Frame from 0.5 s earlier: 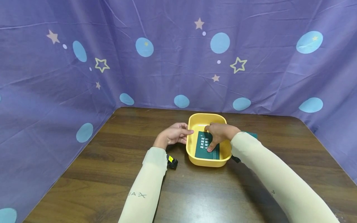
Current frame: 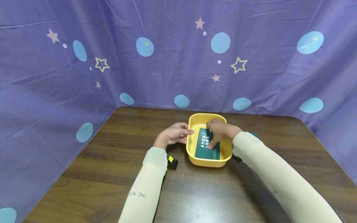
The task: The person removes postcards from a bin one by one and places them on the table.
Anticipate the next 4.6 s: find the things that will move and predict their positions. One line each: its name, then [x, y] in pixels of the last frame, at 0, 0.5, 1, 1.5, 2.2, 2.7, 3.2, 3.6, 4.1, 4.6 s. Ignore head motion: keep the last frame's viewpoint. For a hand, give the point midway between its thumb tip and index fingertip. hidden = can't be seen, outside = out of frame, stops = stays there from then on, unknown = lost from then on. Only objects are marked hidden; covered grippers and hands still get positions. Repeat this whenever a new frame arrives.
teal postcard with vertical white text: [208, 144] [206, 140] [206, 133] [222, 120] [243, 123] [248, 131] [247, 143] [247, 144] [246, 146] [238, 146]
right hand: [203, 138] [201, 125] [205, 115] [223, 102] [245, 105] [247, 114] [240, 126] [236, 133] [236, 136] [235, 126]

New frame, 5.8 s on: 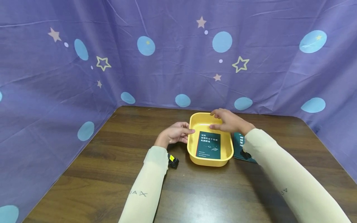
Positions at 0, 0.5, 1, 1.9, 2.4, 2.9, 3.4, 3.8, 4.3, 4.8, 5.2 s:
teal postcard with horizontal text and planet drawing: [209, 145] [209, 145] [209, 145] [210, 142] [210, 139] [210, 135] [215, 123] [230, 118] [249, 124] [249, 136] [250, 144]
right hand: [206, 122] [202, 133] [204, 141] [204, 135] [203, 126] [204, 118] [212, 107] [227, 101] [248, 107] [246, 120] [240, 132]

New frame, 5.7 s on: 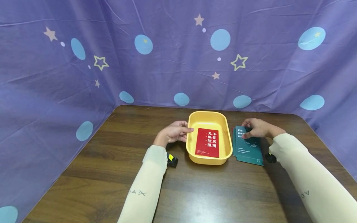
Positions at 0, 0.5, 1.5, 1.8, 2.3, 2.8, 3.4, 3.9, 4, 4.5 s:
red postcard with white text: [208, 142] [208, 142] [208, 142] [208, 142] [208, 142] [208, 142] [208, 142] [209, 136] [209, 135] [206, 124]
right hand: [238, 133] [237, 133] [219, 115] [207, 121] [199, 130] [199, 136] [199, 136] [201, 126] [202, 123] [203, 109]

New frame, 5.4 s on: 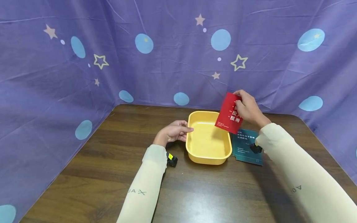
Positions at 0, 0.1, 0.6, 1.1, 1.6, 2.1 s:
red postcard with white text: [230, 113] [235, 115] [248, 125] [246, 135] [246, 139] [245, 143]
right hand: [231, 97] [235, 98] [246, 108] [240, 119] [234, 128] [233, 134]

